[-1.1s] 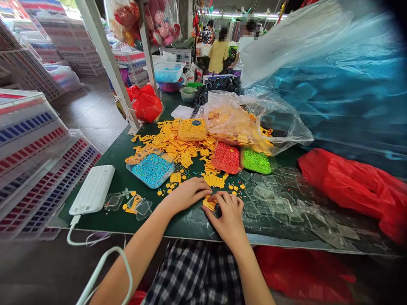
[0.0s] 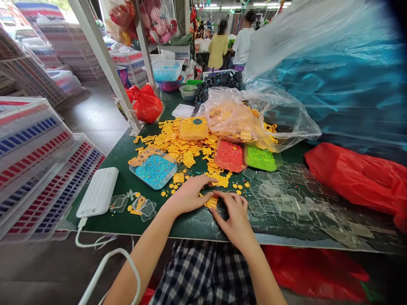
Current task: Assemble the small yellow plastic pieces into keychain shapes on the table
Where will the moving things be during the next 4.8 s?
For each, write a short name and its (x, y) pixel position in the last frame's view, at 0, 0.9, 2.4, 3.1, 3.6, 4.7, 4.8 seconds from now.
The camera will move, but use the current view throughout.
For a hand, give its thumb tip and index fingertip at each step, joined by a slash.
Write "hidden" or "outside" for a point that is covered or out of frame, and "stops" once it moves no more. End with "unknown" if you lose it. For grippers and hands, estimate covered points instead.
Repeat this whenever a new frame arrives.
left hand: (211, 194)/(217, 184) (154, 172)/(154, 166) (215, 194)/(210, 194) (215, 190)/(215, 194) (202, 177)/(201, 177) (202, 158)/(200, 161) (203, 159)/(200, 162)
right hand: (212, 206)/(212, 195) (210, 205)/(202, 197) (210, 203)/(214, 195) stops

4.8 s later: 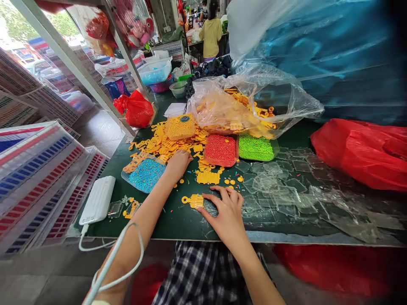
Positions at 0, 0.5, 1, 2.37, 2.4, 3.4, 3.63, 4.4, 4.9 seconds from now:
left hand: (192, 158)/(191, 161) (201, 195)/(200, 199) (148, 170)/(148, 172) (198, 171)/(197, 171) (198, 179)/(198, 179) (199, 198)/(203, 197) (195, 193)/(198, 190) (210, 209)/(208, 211) (203, 196)/(203, 197)
right hand: (199, 204)/(202, 197) (198, 205)/(201, 196) (198, 204)/(202, 197) (197, 206)/(201, 196) (197, 206)/(201, 196) (199, 206)/(200, 200) (199, 207)/(201, 202) (220, 197)/(212, 195) (222, 198)/(212, 197)

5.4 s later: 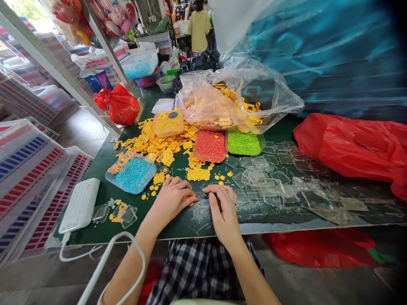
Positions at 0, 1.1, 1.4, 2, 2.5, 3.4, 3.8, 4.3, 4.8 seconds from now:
left hand: (199, 198)/(194, 199) (170, 141)/(171, 142) (193, 121)/(192, 121) (221, 145)/(220, 144) (214, 143)/(213, 144) (190, 201)/(194, 200) (186, 197)/(191, 195) (185, 195)/(187, 195) (191, 201)/(195, 198)
right hand: (211, 194)/(202, 195) (210, 195)/(200, 196) (210, 193)/(201, 194) (210, 192)/(202, 193) (207, 194)/(199, 195) (201, 197)/(193, 204) stops

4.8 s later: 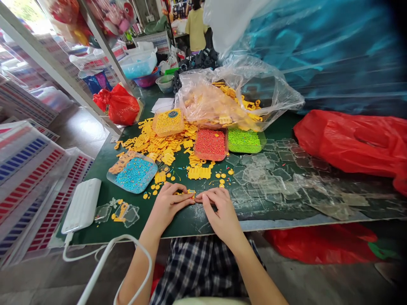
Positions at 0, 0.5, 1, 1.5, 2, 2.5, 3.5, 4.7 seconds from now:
left hand: (192, 200)/(197, 196) (185, 189)/(188, 188) (225, 131)/(222, 134) (257, 135)/(255, 136) (255, 136)/(251, 136) (189, 195)/(189, 197) (186, 201)/(192, 197) (257, 169)/(254, 170)

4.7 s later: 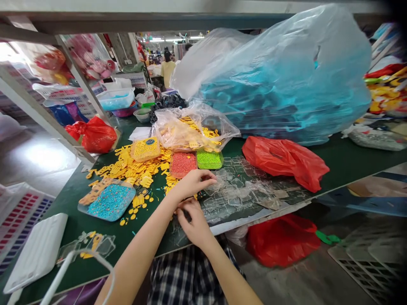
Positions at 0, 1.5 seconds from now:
small clear plastic cover: (215, 182) (168, 216)
left hand: (216, 181)/(216, 182) (167, 226)/(168, 207)
right hand: (178, 210)/(173, 213) (166, 210)/(170, 207)

